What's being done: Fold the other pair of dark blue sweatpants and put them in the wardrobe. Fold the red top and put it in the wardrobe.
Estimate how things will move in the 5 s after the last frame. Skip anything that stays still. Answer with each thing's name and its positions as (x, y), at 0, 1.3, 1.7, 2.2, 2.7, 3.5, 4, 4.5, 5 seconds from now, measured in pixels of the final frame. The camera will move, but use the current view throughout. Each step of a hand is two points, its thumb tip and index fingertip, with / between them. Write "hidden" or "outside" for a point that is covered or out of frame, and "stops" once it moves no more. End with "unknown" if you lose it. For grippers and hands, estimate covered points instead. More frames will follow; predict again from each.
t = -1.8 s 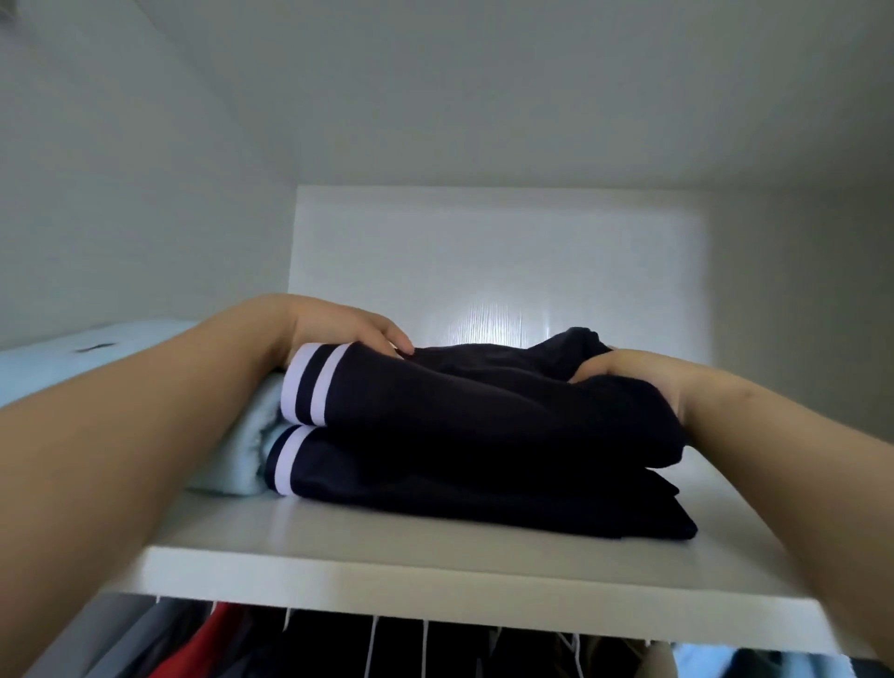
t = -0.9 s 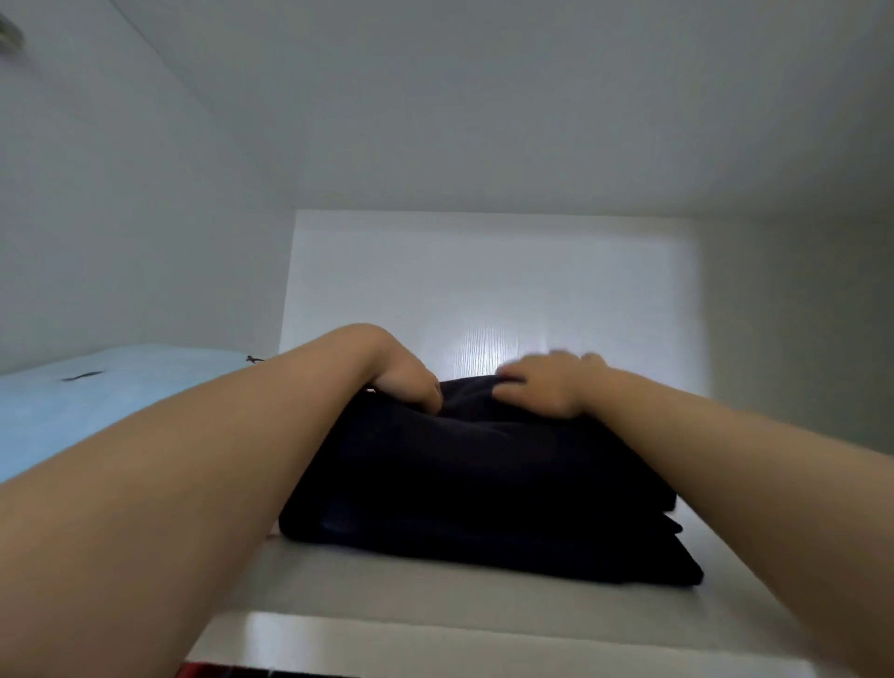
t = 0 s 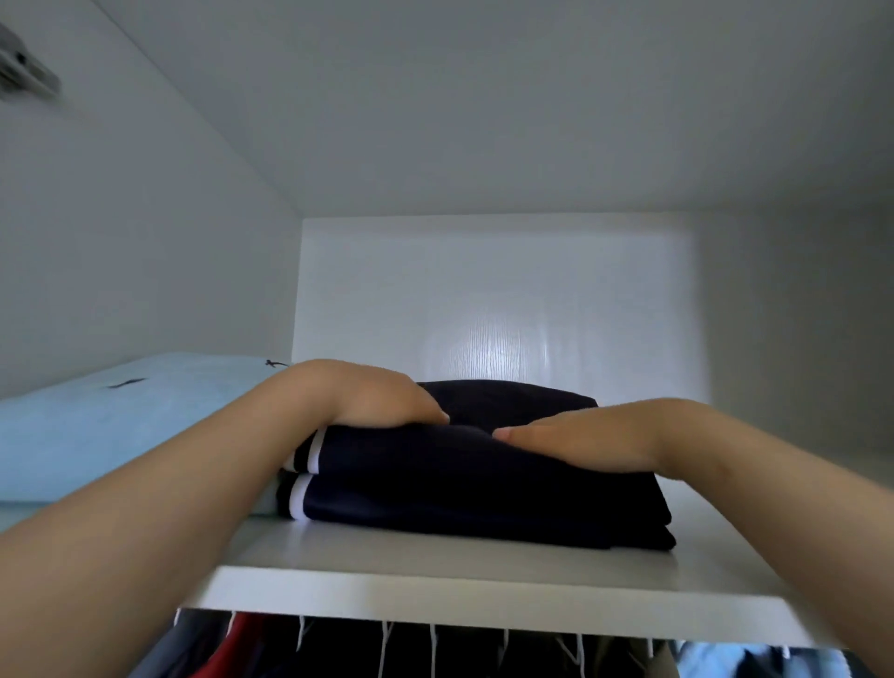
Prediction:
dark blue sweatpants with white-striped cuffs: (475, 461) (384, 480) (384, 480) hidden hidden hidden hidden hidden hidden
left hand: (457, 420)/(456, 443) (583, 664)/(621, 588) unknown
right hand: (487, 427)/(489, 460) outside/(737, 676) unknown

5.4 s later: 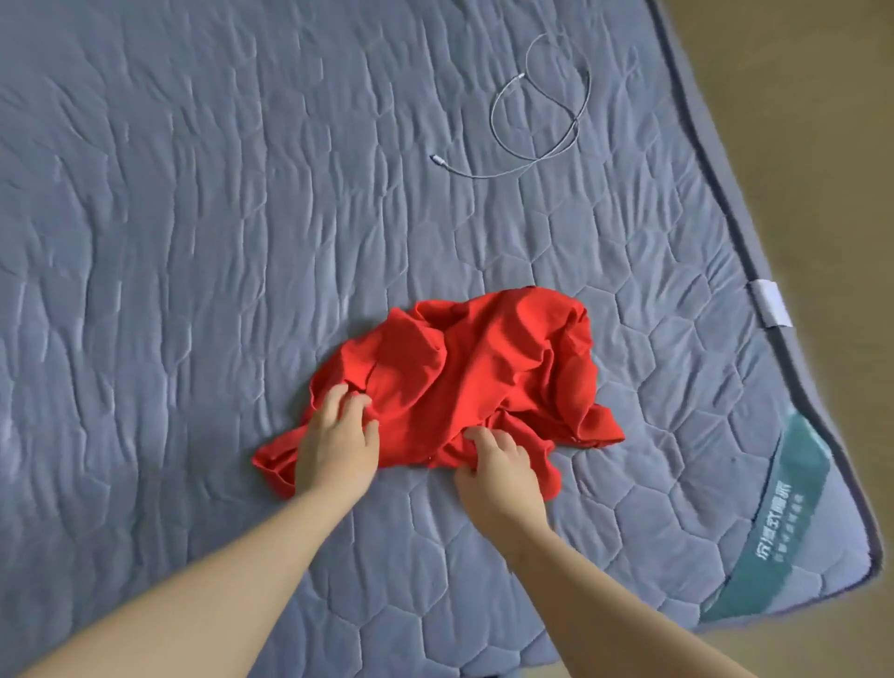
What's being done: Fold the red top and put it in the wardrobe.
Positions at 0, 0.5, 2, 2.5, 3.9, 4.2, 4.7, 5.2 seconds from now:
red polo shirt: (454, 380) (468, 394) (435, 407) (428, 412) (155, 564) hidden hidden hidden
left hand: (370, 420)/(364, 399) (365, 456)/(354, 454) (475, 473)/(462, 463) (519, 444)/(526, 423) outside unknown
right hand: (470, 463)/(469, 429) (499, 455)/(490, 429) (572, 449)/(580, 455) (546, 475)/(518, 432) (441, 362)/(401, 241) unknown

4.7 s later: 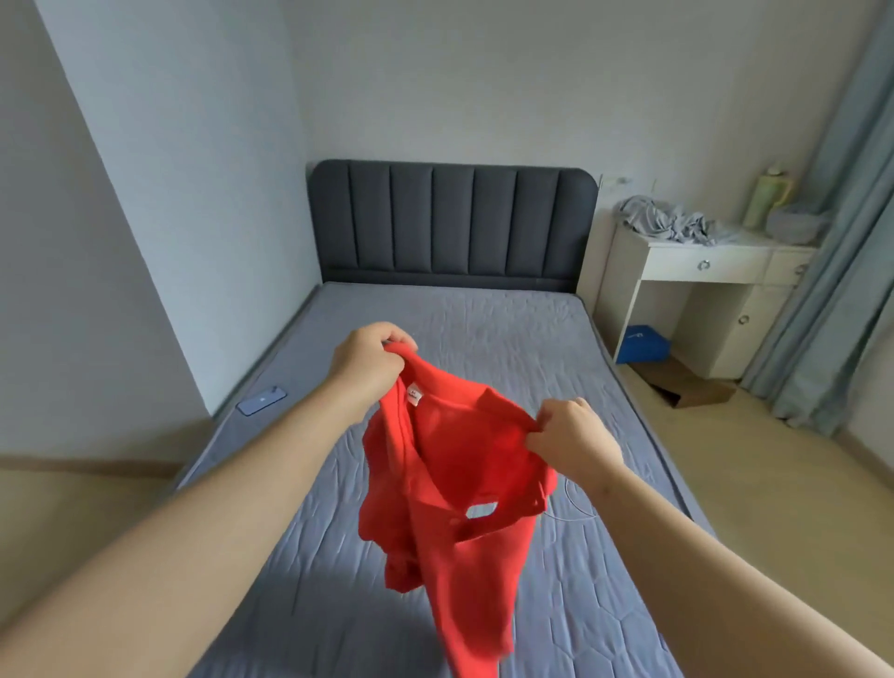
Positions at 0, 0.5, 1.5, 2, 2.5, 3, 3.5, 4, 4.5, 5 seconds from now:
red polo shirt: (454, 531) (409, 534) (449, 578) (405, 615) (402, 657) (458, 616) (460, 620) (460, 620) (467, 633) (487, 633)
left hand: (383, 362)/(415, 352) (345, 342)/(375, 339) (369, 480)/(381, 444) (361, 419)/(360, 426) (394, 429)/(389, 441) (415, 488)/(421, 492) (444, 553)/(440, 511) outside outside outside
right hand: (533, 439)/(531, 431) (523, 408)/(538, 403) (527, 431)/(541, 425) (560, 439)/(579, 478) (556, 473)/(573, 487) (529, 511)/(532, 513) (495, 564)/(510, 528) outside outside outside

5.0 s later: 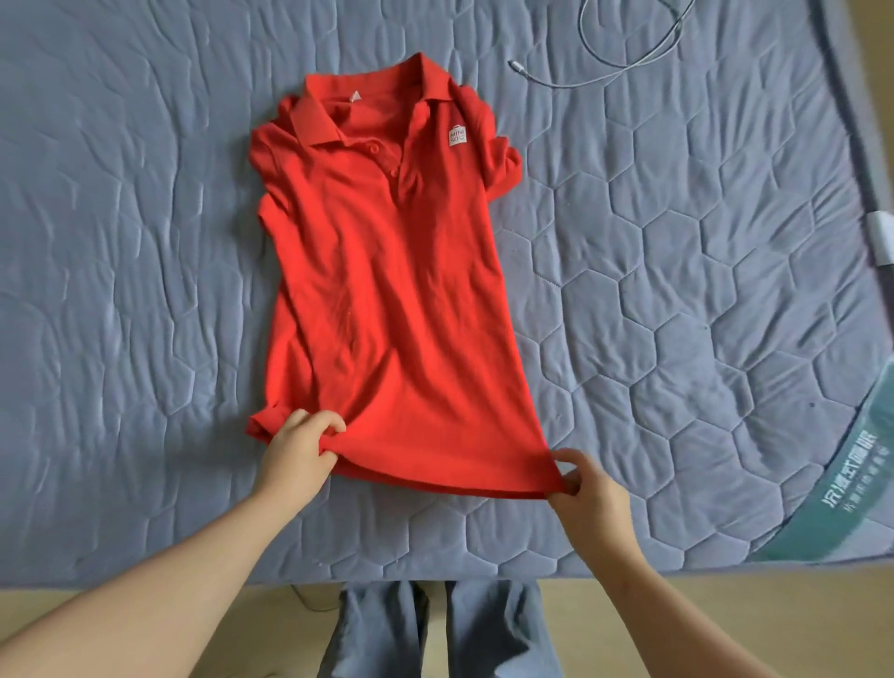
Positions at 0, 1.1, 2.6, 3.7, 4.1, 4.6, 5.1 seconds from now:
red polo shirt: (391, 301) (373, 316) (288, 326) (342, 351) (377, 365) (391, 360) (400, 360)
left hand: (322, 452)/(344, 429) (294, 453)/(297, 434) (134, 466)/(134, 448) (166, 517)/(170, 503) (242, 544)/(242, 551) (274, 466)/(294, 454) (290, 294)/(304, 292)
right hand: (555, 488)/(547, 452) (507, 467)/(514, 468) (508, 498)/(507, 505) (589, 543)/(594, 525) (622, 574)/(609, 552) (543, 482)/(557, 462) (415, 302)/(419, 277)

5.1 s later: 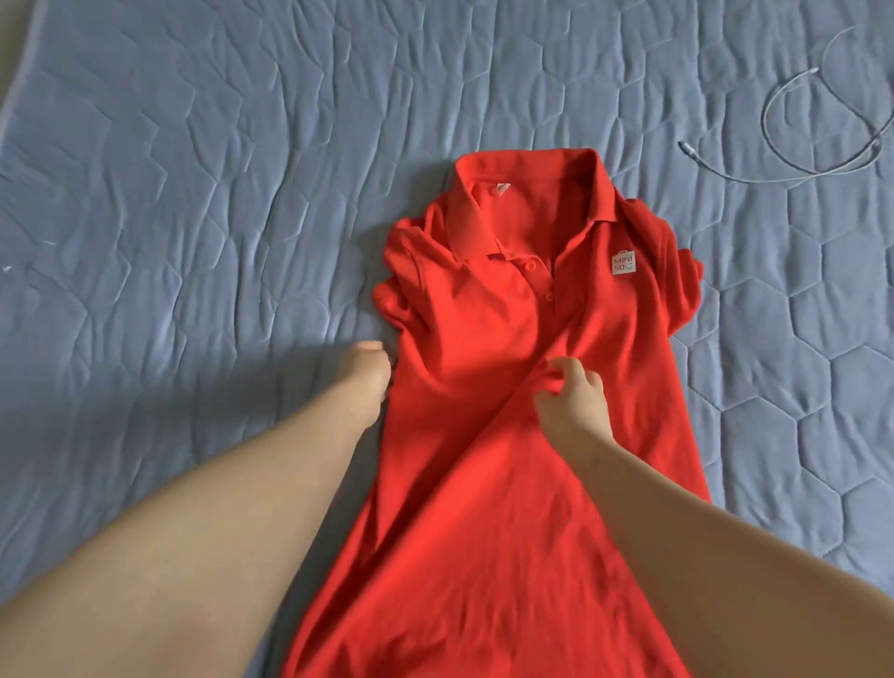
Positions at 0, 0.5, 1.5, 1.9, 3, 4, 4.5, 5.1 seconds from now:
red polo shirt: (524, 468) (512, 431) (492, 430) (483, 392) (506, 429) (567, 433) (569, 438) (558, 450)
left hand: (383, 348)/(397, 348) (318, 306)/(311, 292) (297, 275)/(288, 286) (234, 216)/(242, 214) (527, 267)/(546, 259) (651, 281)/(641, 231) (680, 251)/(720, 232) (654, 303)/(663, 304)
right hand: (543, 393)/(544, 360) (509, 332)/(519, 328) (457, 233)/(488, 196) (457, 150)/(449, 148) (661, 307)/(663, 309) (795, 244)/(810, 254) (706, 326)/(709, 314) (692, 360)/(663, 338)

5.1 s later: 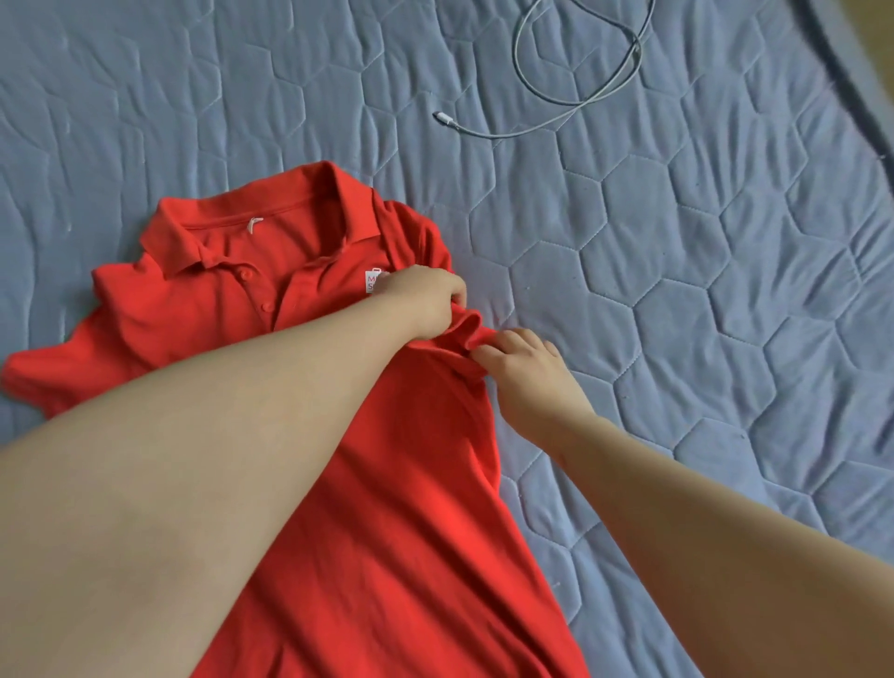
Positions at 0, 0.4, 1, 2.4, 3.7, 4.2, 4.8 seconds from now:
red polo shirt: (370, 503) (354, 510) (396, 543) (346, 527) (301, 539) (335, 510) (326, 501)
left hand: (446, 302)/(464, 297) (461, 188)/(479, 161) (566, 340)/(533, 246) (312, 356)/(317, 331) (183, 423)/(182, 398) (143, 391)/(161, 352) (139, 396)/(159, 351)
right hand: (487, 358)/(463, 338) (540, 315)/(558, 328) (517, 479)/(517, 492) (452, 395)/(439, 332) (268, 461)/(287, 403) (150, 610)/(138, 572) (161, 652)/(170, 637)

